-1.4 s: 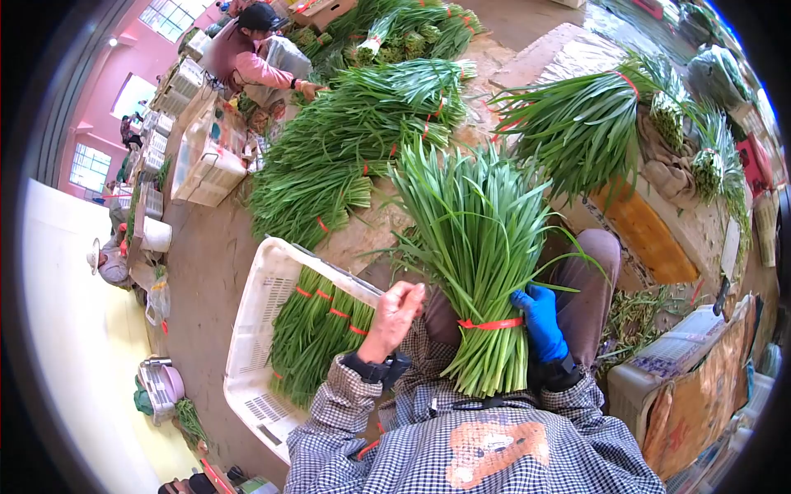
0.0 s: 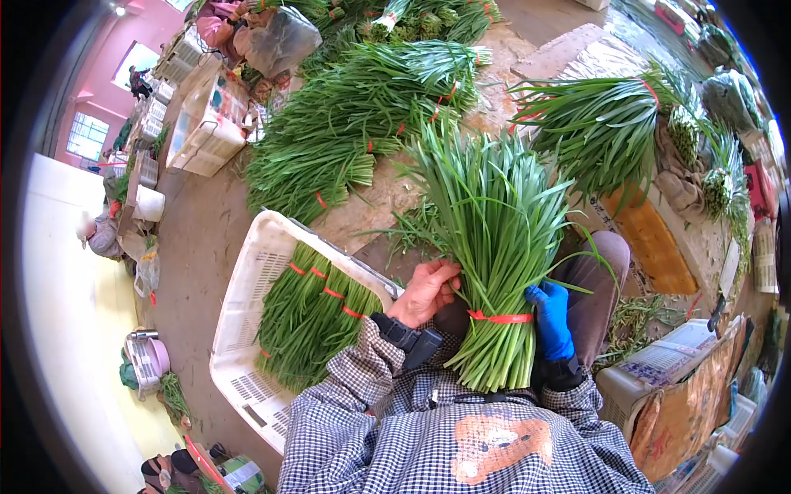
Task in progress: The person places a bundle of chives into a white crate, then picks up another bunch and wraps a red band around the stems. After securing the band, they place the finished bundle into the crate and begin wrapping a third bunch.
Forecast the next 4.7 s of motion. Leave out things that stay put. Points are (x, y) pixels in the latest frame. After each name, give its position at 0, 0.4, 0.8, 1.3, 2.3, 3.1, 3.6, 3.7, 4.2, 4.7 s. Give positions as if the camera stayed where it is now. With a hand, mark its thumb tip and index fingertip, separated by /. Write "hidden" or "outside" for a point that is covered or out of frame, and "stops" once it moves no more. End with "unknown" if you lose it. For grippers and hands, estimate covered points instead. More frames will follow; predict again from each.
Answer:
chive bundle with red band: (497, 259) (507, 259) (507, 258) (507, 259) (420, 258) (426, 247) (425, 241) (418, 242) (364, 208) (272, 265)
left hand: (455, 268)/(457, 270) (390, 199)/(393, 195) (453, 252)/(451, 259) (398, 194)/(404, 186) (406, 269)/(442, 274) (403, 275)/(415, 261) (394, 270)/(404, 267) (403, 304)/(410, 303) (361, 271)/(347, 234) (265, 318)/(244, 288)
right hand: (525, 290)/(520, 276) (537, 292)/(535, 270) (534, 292)/(535, 268) (534, 290)/(534, 269) (512, 284)/(500, 266) (436, 291)/(433, 272) (436, 293)/(432, 269) (436, 297)/(429, 276) (446, 287)/(431, 260) (402, 302)/(390, 279)

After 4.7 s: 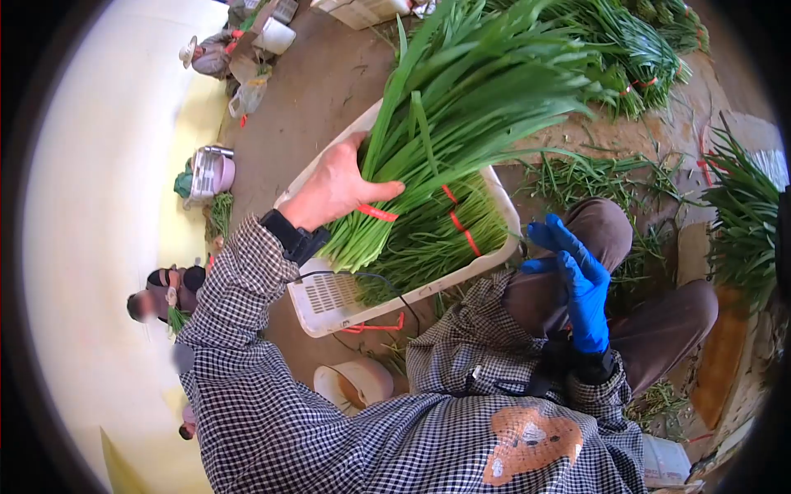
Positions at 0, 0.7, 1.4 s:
chive bundle with red band: (439, 130) (407, 257) (402, 274)
left hand: (398, 183)/(386, 138) (366, 293)/(362, 264) (365, 306)/(359, 271)
right hand: (564, 255)/(557, 221) (542, 246)/(541, 219) (552, 250)/(554, 226)

